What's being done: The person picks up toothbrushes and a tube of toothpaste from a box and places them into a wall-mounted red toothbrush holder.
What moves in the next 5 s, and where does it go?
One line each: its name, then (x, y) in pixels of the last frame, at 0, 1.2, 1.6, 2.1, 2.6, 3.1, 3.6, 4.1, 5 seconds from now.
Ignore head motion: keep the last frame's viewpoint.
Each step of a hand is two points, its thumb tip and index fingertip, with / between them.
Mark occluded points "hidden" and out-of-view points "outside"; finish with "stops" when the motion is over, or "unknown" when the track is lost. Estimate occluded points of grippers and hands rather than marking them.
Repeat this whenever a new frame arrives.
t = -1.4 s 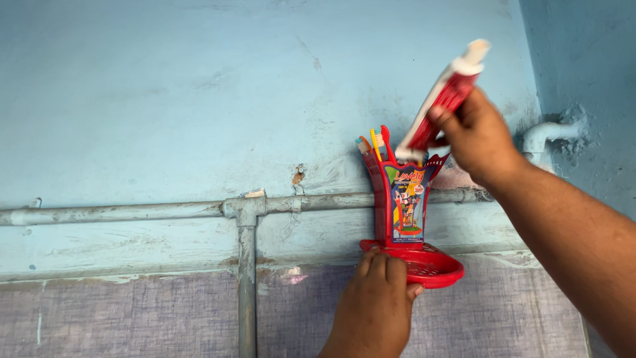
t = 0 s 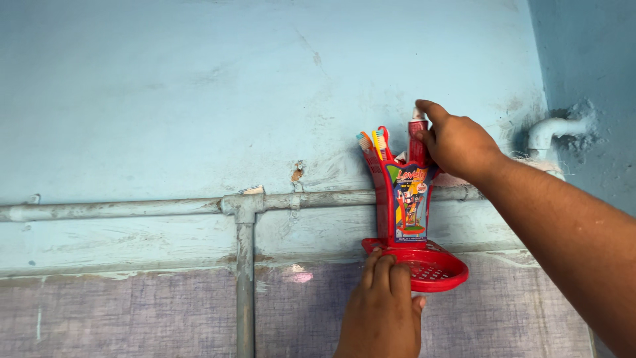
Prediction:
red toothpaste tube: (418, 142) (431, 144) (431, 144) (431, 144) hidden hidden hidden hidden hidden
left hand: (424, 303)/(402, 264) (384, 289)/(359, 237) (253, 274)/(258, 269) (112, 334)/(118, 327) outside outside outside outside unknown
right hand: (414, 133)/(422, 105) (423, 190)/(422, 156) (356, 223)/(351, 200) (236, 288)/(232, 265) outside outside outside outside outside

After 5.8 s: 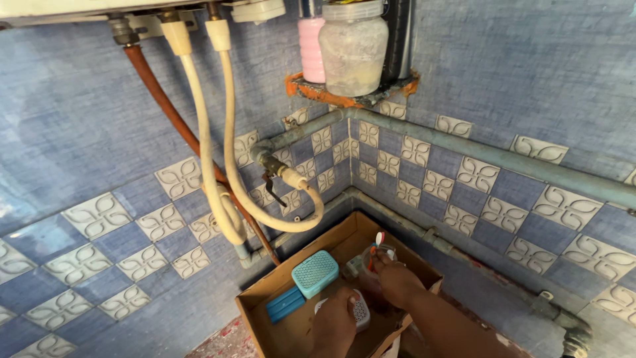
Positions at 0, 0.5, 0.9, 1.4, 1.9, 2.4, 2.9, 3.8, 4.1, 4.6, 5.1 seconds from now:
blue-and-white toothbrush with red figure handle: (377, 250) (384, 247) (378, 258) (377, 264) (374, 243) (386, 245) (402, 242) (425, 256) (454, 258) (602, 290) outside
left hand: (351, 297)/(353, 297) (357, 294)/(359, 292) (361, 287)/(354, 299) (362, 293)/(357, 298) (365, 290)/(359, 283) (371, 276)/(368, 258) (391, 276)/(390, 263) (419, 286)/(422, 283) (444, 288)/(441, 285) (576, 326)/(572, 322) outside
right hand: (387, 282)/(375, 253) (387, 286)/(381, 264) (386, 270)/(378, 264) (380, 248)/(379, 239) (389, 220)/(386, 212) (403, 211)/(394, 207) (400, 232)/(393, 221) (419, 263)/(415, 257) (446, 264)/(442, 258) (585, 301)/(586, 298) outside

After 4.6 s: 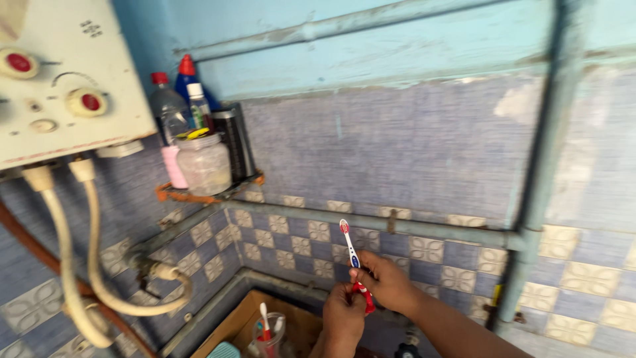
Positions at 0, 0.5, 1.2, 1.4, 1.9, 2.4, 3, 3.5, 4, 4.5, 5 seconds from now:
blue-and-white toothbrush with red figure handle: (356, 265) (436, 248) (631, 270) outside outside hidden hidden hidden hidden outside outside
left hand: (360, 291)/(361, 290) (431, 285)/(432, 277) (591, 302)/(599, 290) outside outside outside outside outside outside outside outside
right hand: (351, 273)/(354, 272) (432, 255)/(427, 238) outside/(631, 198) outside outside unknown

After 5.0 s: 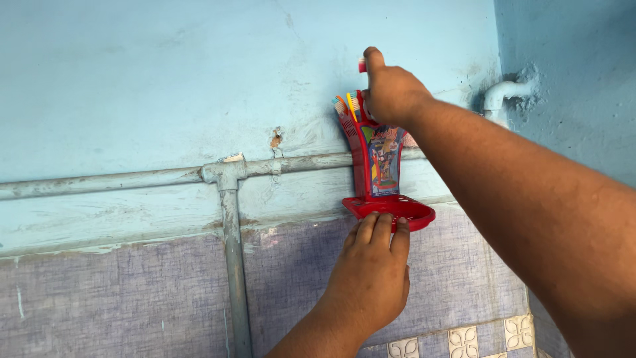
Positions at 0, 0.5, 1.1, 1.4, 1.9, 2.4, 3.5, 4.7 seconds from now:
blue-and-white toothbrush with red figure handle: (366, 97) (374, 101) (372, 97) (367, 98) (372, 99) (379, 100) (386, 102) hidden
left hand: (403, 265)/(398, 223) (402, 267)/(400, 221) (401, 267)/(398, 221) (401, 267)/(397, 221) (402, 266)/(398, 221) (403, 260)/(401, 215) (235, 265)/(244, 259) outside
right hand: (368, 96)/(372, 52) (375, 137)/(374, 119) (366, 131)/(372, 96) (367, 129)/(363, 110) (371, 129)/(366, 110) (380, 135)/(382, 117) (311, 218)/(313, 202) outside/(69, 349)

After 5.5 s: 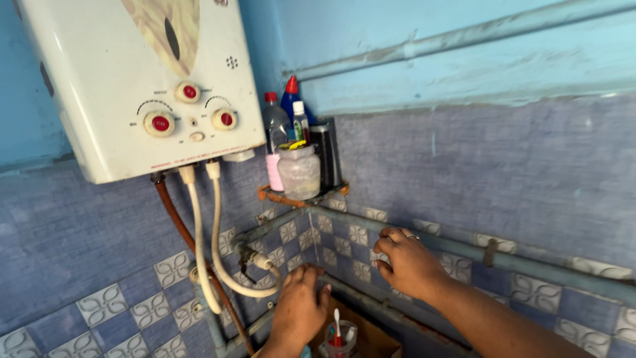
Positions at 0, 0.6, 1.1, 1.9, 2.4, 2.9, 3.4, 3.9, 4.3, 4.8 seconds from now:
orange toothbrush with teal bristles: (335, 341) (335, 341) (335, 341) (335, 341) (335, 341) (339, 324) (341, 303) (337, 309) (322, 321) (318, 335)
left hand: (327, 288)/(320, 270) (318, 310)/(314, 298) (311, 325)/(306, 311) (307, 345)/(301, 327) (318, 354)/(312, 336) outside/(315, 339) (326, 348)/(320, 331) (334, 327)/(329, 313) (320, 336)/(318, 329) (316, 346)/(314, 333)
right hand: (379, 264)/(377, 249) (353, 294)/(353, 281) (349, 316)/(350, 305) (344, 324)/(336, 305) (340, 333)/(333, 317) (346, 328)/(338, 315) (345, 285)/(346, 276) (338, 282)/(342, 284) (348, 309)/(353, 302) (351, 324)/(350, 310)

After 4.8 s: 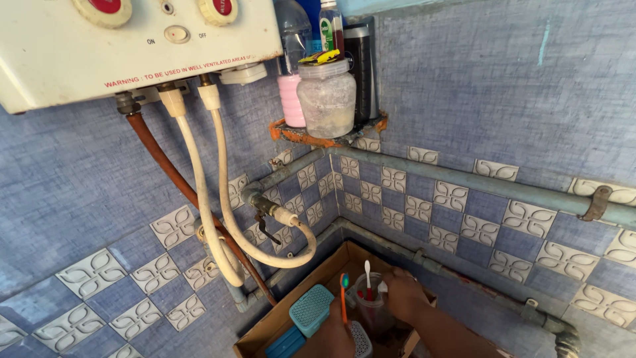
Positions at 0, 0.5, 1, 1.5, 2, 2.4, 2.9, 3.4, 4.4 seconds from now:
orange toothbrush with teal bristles: (343, 306) (357, 306) (362, 309) (371, 302) (416, 290) (505, 291) outside outside hidden
left hand: (345, 323)/(340, 307) (360, 327)/(358, 313) (362, 321)/(359, 311) (374, 312)/(372, 300) (420, 304)/(419, 296) (525, 307)/(516, 296) outside outside unknown
right hand: (386, 297)/(382, 280) (366, 283)/(358, 279) (363, 289)/(359, 288) (370, 292)/(369, 294) (416, 279)/(415, 283) (511, 278)/(505, 278) outside unknown

